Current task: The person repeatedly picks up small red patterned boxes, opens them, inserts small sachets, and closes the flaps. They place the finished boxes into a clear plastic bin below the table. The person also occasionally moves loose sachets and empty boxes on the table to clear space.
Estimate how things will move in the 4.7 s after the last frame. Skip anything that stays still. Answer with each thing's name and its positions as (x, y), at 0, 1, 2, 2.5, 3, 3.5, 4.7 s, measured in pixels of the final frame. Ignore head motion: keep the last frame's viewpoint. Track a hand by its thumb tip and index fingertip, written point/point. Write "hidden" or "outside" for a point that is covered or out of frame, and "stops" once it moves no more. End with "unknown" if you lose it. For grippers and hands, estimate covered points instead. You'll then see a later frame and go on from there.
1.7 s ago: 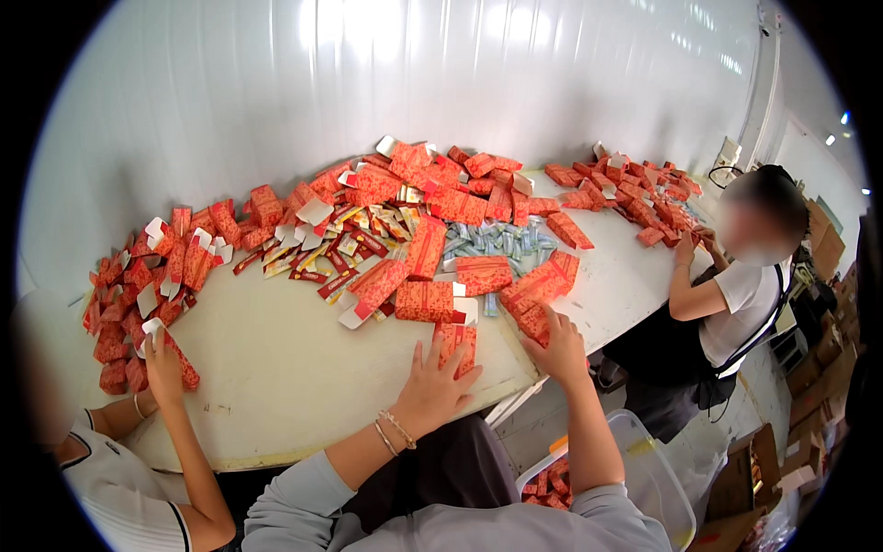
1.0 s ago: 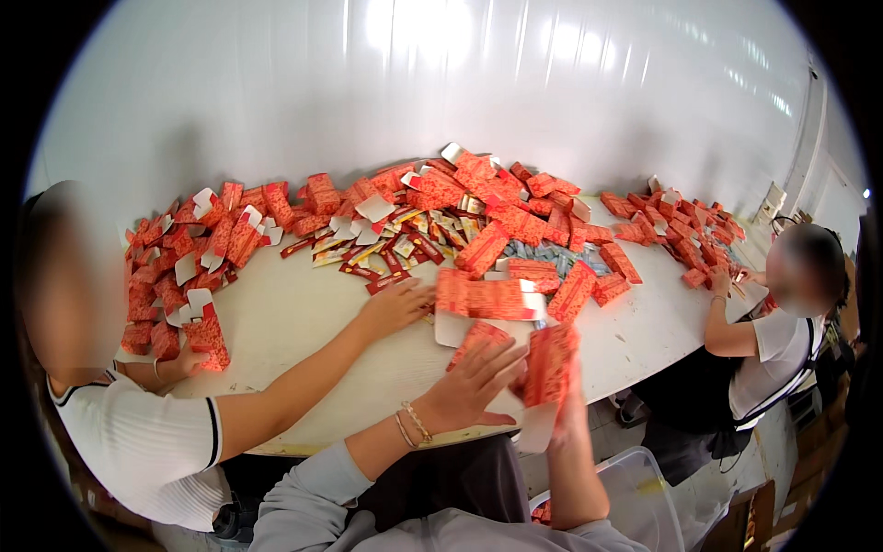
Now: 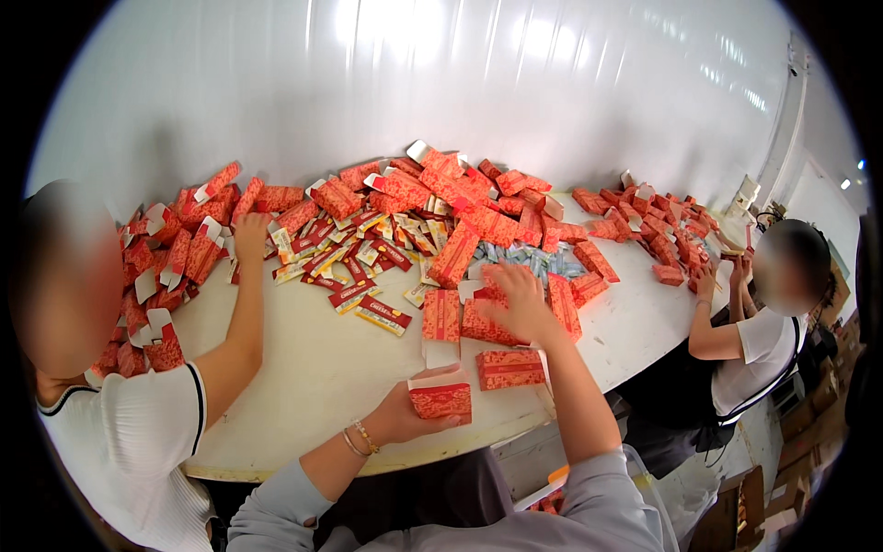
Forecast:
red patterned box: (440, 399) (507, 396) (503, 392) (495, 384) (494, 398) (495, 397) (477, 372)
left hand: (456, 425)/(462, 377) (472, 420)/(483, 359) (497, 412)/(500, 386) (467, 405)/(480, 369) (493, 417)/(498, 390) (493, 417)/(499, 390) (487, 399)/(474, 335)
right hand: (488, 307)/(495, 270) (467, 211)/(473, 205) (436, 233)/(434, 228) (430, 214)/(439, 201) (512, 220)/(516, 214) (503, 226)/(505, 224) (418, 244)/(425, 240)

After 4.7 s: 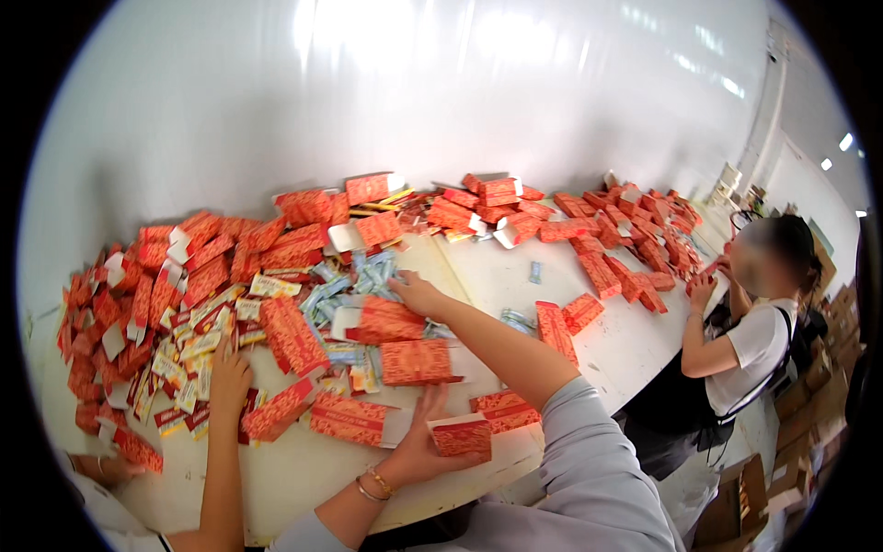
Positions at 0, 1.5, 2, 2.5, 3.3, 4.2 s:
red patterned box: (461, 436) (443, 431) (476, 453) (456, 440) (457, 436) (428, 452)
red patterned box: (505, 410) (498, 407) (541, 378) (576, 352) stops
left hand: (473, 464)/(456, 393) (457, 448)/(456, 420) (485, 477)/(473, 443) (470, 445)/(466, 421) (466, 445)/(466, 423) (428, 472)/(417, 437)
right hand: (391, 282)/(400, 274) (503, 442)/(491, 395) (524, 321)/(530, 294) (462, 231)/(471, 218) (378, 217)/(372, 217) (459, 446)/(438, 404)

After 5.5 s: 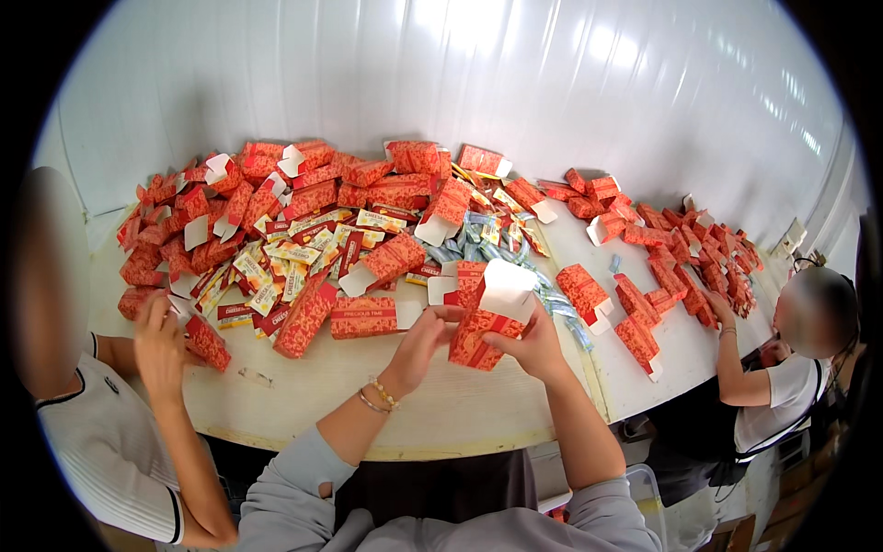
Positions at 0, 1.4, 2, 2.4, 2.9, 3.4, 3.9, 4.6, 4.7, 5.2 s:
red patterned box: (487, 328) (506, 375) (496, 363) (483, 347) (483, 352) (481, 347) (480, 341) (499, 363) (493, 359) (489, 350)
yellow and maroon snack sachets: hidden (452, 305) (447, 283) (522, 267) (489, 295) (492, 285) hidden hidden hidden hidden
left hand: (456, 326)/(465, 307) (497, 412)/(496, 366) (493, 393)/(488, 350) (487, 373)/(466, 343) (487, 375)/(465, 346) (483, 371)/(461, 341) (485, 368)/(466, 340) (493, 394)/(492, 347) (489, 389)/(484, 342) (487, 377)/(479, 336)
right hand: (484, 341)/(495, 293) (472, 293)/(448, 286) (451, 303)/(442, 279) (527, 256)/(527, 242) (498, 284)/(501, 282) (500, 288)/(504, 281) (503, 292)/(495, 288) (422, 246)/(425, 242) (413, 239)/(417, 233) (420, 226)/(427, 221)

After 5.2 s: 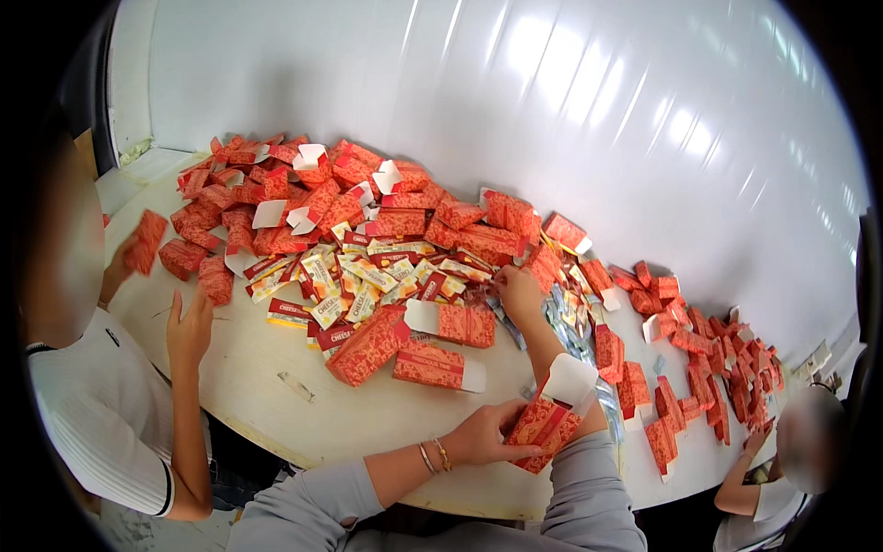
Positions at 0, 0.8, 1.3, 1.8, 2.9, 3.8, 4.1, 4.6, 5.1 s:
red patterned box: (544, 429) (535, 416) (536, 435) (537, 432) (525, 403) (534, 417) (533, 414) (534, 415) (535, 422)
small clear pink sachet: (491, 286) (582, 399) (581, 405) (592, 411) hidden hidden hidden hidden hidden
left hand: (536, 455)/(536, 412) (530, 443)/(521, 397) (530, 454)/(526, 415) (532, 454)/(527, 411) (525, 416)/(520, 387) (533, 441)/(519, 402) (533, 435)/(516, 397) (523, 441)/(515, 402) (532, 444)/(523, 405)
right hand: (496, 283)/(504, 280) (591, 392)/(598, 390) (589, 395)/(598, 394) (581, 414)/(587, 406) (571, 414)/(576, 387) (574, 376)/(588, 375) (584, 372)/(588, 375) (571, 399)/(575, 392) (565, 407)/(569, 399)

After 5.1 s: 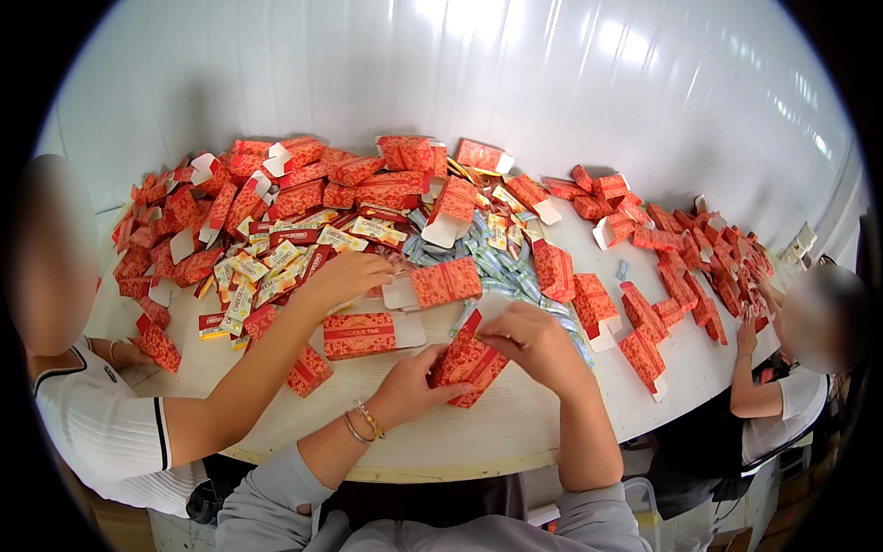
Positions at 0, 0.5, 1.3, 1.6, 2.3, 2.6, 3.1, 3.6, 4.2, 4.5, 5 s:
red patterned box: (469, 364) (476, 371) (462, 359) (458, 360) (458, 362) (459, 369) (455, 378) (455, 379) (574, 471) outside hidden
left hand: (469, 390)/(454, 348) (474, 398)/(459, 357) (467, 385)/(451, 335) (456, 380)/(444, 324) (446, 359)/(447, 340) (445, 367)/(456, 348) (454, 377)/(457, 348) (452, 374)/(452, 357) (441, 370)/(445, 351) (466, 398)/(467, 392) (459, 396)/(458, 391)
right hand: (488, 342)/(489, 332) (475, 326)/(489, 307) (479, 354)/(471, 334) (489, 358)/(486, 329) (473, 365)/(476, 330) (473, 376)/(462, 354) (468, 383)/(456, 354) (471, 376)/(461, 353) (586, 475)/(596, 452) outside/(568, 551) (540, 436)/(532, 390)

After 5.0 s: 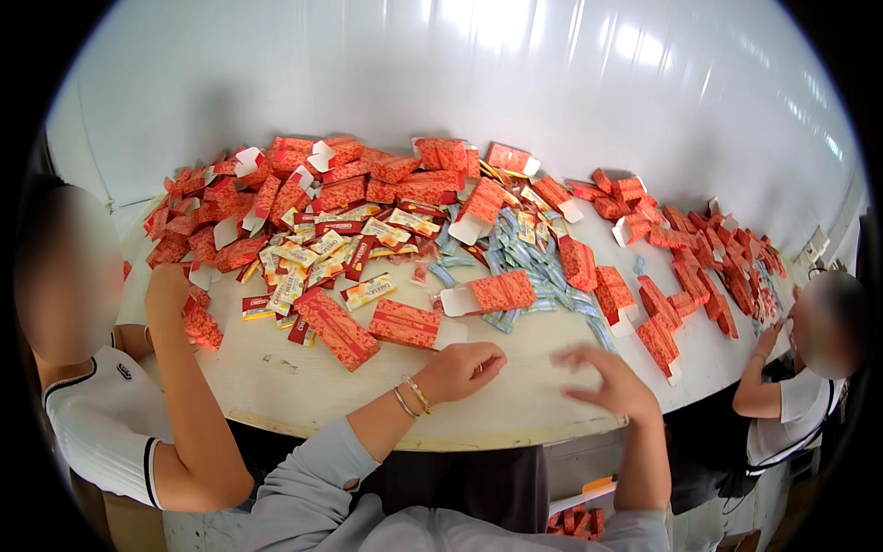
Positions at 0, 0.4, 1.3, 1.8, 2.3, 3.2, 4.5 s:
red patterned box: (499, 291) (486, 298) (503, 338) (489, 356) (482, 347) (490, 337) (496, 363)
yellow and maroon snack sachets: hidden hidden hidden (410, 220) (411, 199) (553, 229) hidden
left hand: (500, 366)/(498, 362) (496, 360)/(493, 350) (509, 369)/(497, 327) (508, 392)/(500, 351) (507, 389)/(503, 347) (502, 360)/(487, 319) (508, 389)/(507, 342)
right hand: (569, 404)/(563, 362) (496, 323)/(479, 280) (499, 338)/(524, 317) (419, 231)/(423, 210) (401, 211)/(408, 204) (550, 234)/(540, 208) (427, 282)/(412, 280)

